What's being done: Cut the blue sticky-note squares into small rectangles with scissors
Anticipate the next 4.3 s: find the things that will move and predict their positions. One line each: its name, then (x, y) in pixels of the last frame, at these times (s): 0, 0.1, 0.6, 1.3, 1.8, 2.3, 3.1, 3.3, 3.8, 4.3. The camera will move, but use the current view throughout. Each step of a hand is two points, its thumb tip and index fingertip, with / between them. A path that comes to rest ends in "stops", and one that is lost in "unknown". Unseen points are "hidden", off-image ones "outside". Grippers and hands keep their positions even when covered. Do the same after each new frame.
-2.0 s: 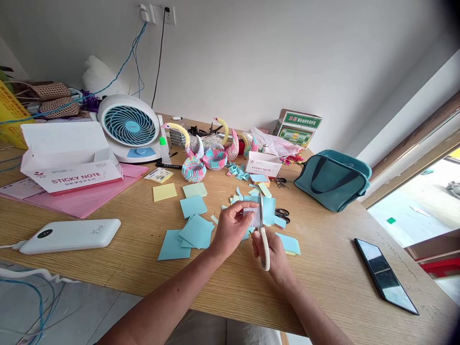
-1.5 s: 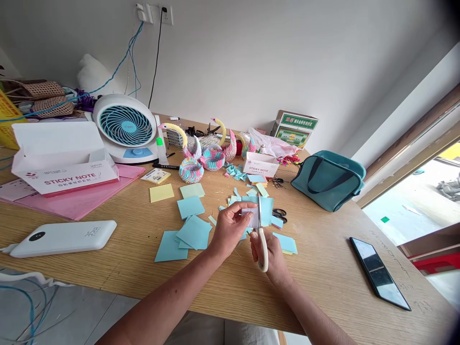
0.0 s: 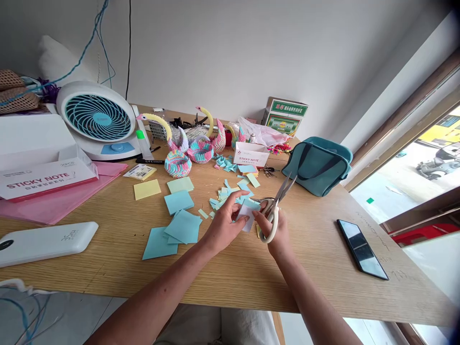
white-handled scissors: (274, 206) (274, 206) (274, 208) (277, 207) (273, 208) (249, 222) (249, 221) (249, 221) (250, 218) (273, 207)
small white paper template: (246, 218) (247, 218) (247, 221) (248, 220) (245, 214) (238, 206) (239, 207) (238, 206) (238, 206) (245, 221)
blue sticky note: (250, 206) (251, 207) (249, 209) (251, 208) (247, 201) (237, 194) (237, 196) (237, 195) (236, 194) (248, 208)
left hand: (249, 217)/(249, 194) (251, 219)/(248, 194) (256, 217)/(254, 217) (256, 215)/(242, 210) (247, 208)/(250, 207) (238, 200)/(239, 195) (237, 202)/(241, 197) (237, 202)/(240, 197) (237, 201)/(240, 196) (244, 216)/(253, 215)
right hand: (254, 210)/(261, 212) (254, 210)/(262, 212) (253, 211)/(262, 213) (255, 210)/(264, 212) (256, 209)/(259, 214) (239, 221)/(245, 233) (239, 221)/(248, 235) (239, 221)/(248, 236) (243, 217)/(247, 233) (253, 212)/(259, 210)

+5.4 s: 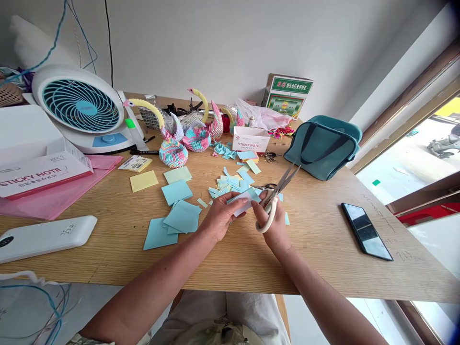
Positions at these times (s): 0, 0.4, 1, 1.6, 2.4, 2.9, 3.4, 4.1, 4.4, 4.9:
white-handled scissors: (273, 197) (254, 207) (246, 214) (247, 213) (246, 214) (247, 214) (247, 213) (248, 211) (266, 199) (270, 197)
small white paper template: (241, 205) (222, 190) (223, 191) (224, 193) (222, 193) (226, 198) (226, 198) (228, 196) (232, 201) (239, 207)
blue sticky note: (246, 196) (231, 186) (229, 188) (230, 188) (228, 189) (226, 191) (226, 191) (227, 191) (232, 196) (238, 201)
left hand: (250, 199)/(245, 198) (234, 187)/(228, 187) (232, 189)/(225, 188) (232, 190)/(226, 188) (231, 189)/(226, 186) (233, 194)/(230, 195) (233, 195)/(230, 195) (235, 194)/(232, 193) (239, 200)/(234, 200) (249, 208)/(243, 205)
right hand: (252, 201)/(260, 200) (245, 208)/(247, 216) (236, 217)/(243, 227) (236, 215)/(247, 228) (236, 218)/(250, 230) (236, 216)/(246, 229) (237, 218)/(247, 228) (238, 214)/(248, 227) (245, 205)/(251, 209) (248, 205)/(256, 203)

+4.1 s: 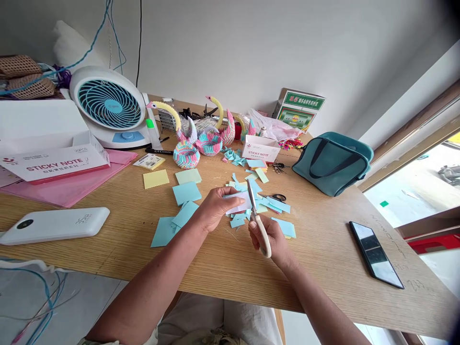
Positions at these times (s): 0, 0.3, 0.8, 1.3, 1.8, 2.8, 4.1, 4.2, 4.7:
white-handled scissors: (257, 218) (277, 208) (280, 207) (287, 207) (263, 218) (260, 221) (263, 216) (265, 215) (277, 209)
small white paper template: (239, 202) (243, 207) (249, 214) (255, 203) (236, 189) (235, 193) (235, 192) (236, 194) (250, 212)
blue sticky note: (239, 196) (243, 202) (248, 208) (257, 201) (241, 189) (239, 192) (236, 191) (237, 194) (250, 209)
left hand: (247, 201)/(243, 199) (250, 207)/(244, 206) (259, 216)/(252, 212) (261, 205)/(258, 204) (244, 193)/(240, 189) (241, 198)/(239, 193) (241, 197)/(237, 196) (242, 199)/(239, 197) (250, 216)/(250, 214)
right hand: (248, 221)/(256, 235) (256, 213)/(261, 218) (258, 213)/(266, 211) (264, 209)/(270, 209) (255, 218)/(251, 228) (253, 226)/(262, 241) (254, 219)/(261, 235) (256, 216)/(261, 233) (256, 215)/(261, 217)

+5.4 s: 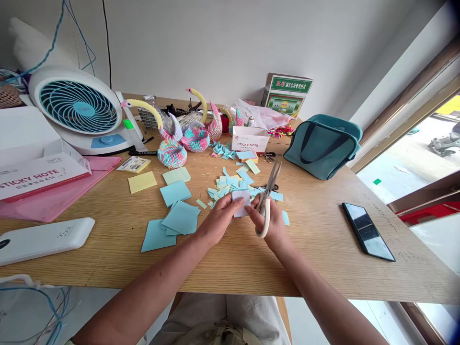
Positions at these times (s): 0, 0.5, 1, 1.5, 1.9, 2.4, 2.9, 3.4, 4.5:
white-handled scissors: (267, 199) (269, 198) (271, 198) (282, 197) (272, 200) (271, 197) (271, 196) (257, 205) (249, 216)
small white paper template: (241, 202) (242, 203) (252, 207) (255, 195) (246, 198) (242, 206) (242, 195) (225, 185) (223, 185)
blue sticky note: (241, 198) (241, 201) (249, 210) (251, 196) (246, 202) (240, 204) (242, 194) (227, 182) (226, 184)
left hand: (247, 198)/(251, 197) (246, 198)/(255, 199) (253, 205)/(259, 206) (249, 196)/(251, 198) (249, 200)/(243, 205) (241, 208)/(235, 210) (253, 200)/(251, 199) (237, 192)/(236, 186) (232, 194)/(230, 187)
right hand: (246, 206)/(255, 207) (247, 208)/(254, 208) (255, 210)/(253, 209) (258, 199)/(266, 201) (249, 203)/(259, 204) (250, 206)/(260, 203) (248, 203)/(257, 204) (247, 207)/(246, 216) (240, 218)/(248, 232)

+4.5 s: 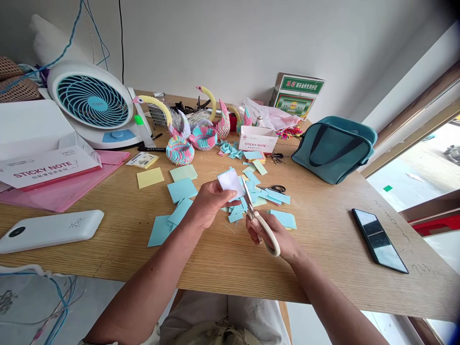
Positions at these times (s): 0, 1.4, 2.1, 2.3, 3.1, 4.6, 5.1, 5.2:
white-handled scissors: (257, 218) (255, 217) (270, 202) (287, 201) (294, 194) (368, 193) (368, 195) (362, 192)
small white paper template: (231, 184) (230, 184) (233, 185) (244, 198) (259, 208) (317, 185) (318, 187) (314, 187)
blue sticky note: (235, 183) (232, 182) (236, 183) (247, 198) (259, 201) (296, 221) stops
left hand: (241, 194)/(238, 186) (240, 192)/(238, 188) (243, 194)/(243, 190) (251, 207)/(250, 203) (262, 219)/(260, 212) (285, 228)/(294, 214) (287, 229)/(284, 215) (290, 230)/(283, 214)
right hand: (248, 218)/(255, 233) (244, 220)/(256, 234) (256, 205)/(259, 218) (262, 203)/(267, 204) (267, 204)/(274, 201) (333, 186)/(339, 189) (330, 186)/(334, 189) (329, 187)/(333, 190)

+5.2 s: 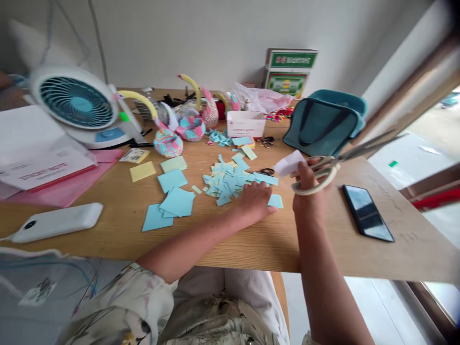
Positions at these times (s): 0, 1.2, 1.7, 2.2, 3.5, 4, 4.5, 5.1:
white-handled scissors: (332, 164) (255, 181) (270, 176) (267, 176) (261, 178) (255, 166) (257, 173) (259, 173)
small white paper template: (289, 164) (233, 196) (241, 184) (239, 182) (232, 180) (227, 177) (232, 179) (234, 181)
blue sticky note: (178, 202) (178, 197) (231, 174) hidden (237, 171) (230, 168) (234, 171) (238, 172)
left hand: (275, 209)/(269, 196) (172, 199)/(170, 190) (228, 176)/(230, 175) unknown
right hand: (301, 162)/(308, 165) (238, 190)/(244, 188) (249, 179)/(256, 180) (246, 179)/(252, 182) (239, 181)/(247, 184) (233, 171)/(242, 174) (238, 178)/(247, 180) (240, 179)/(248, 181)

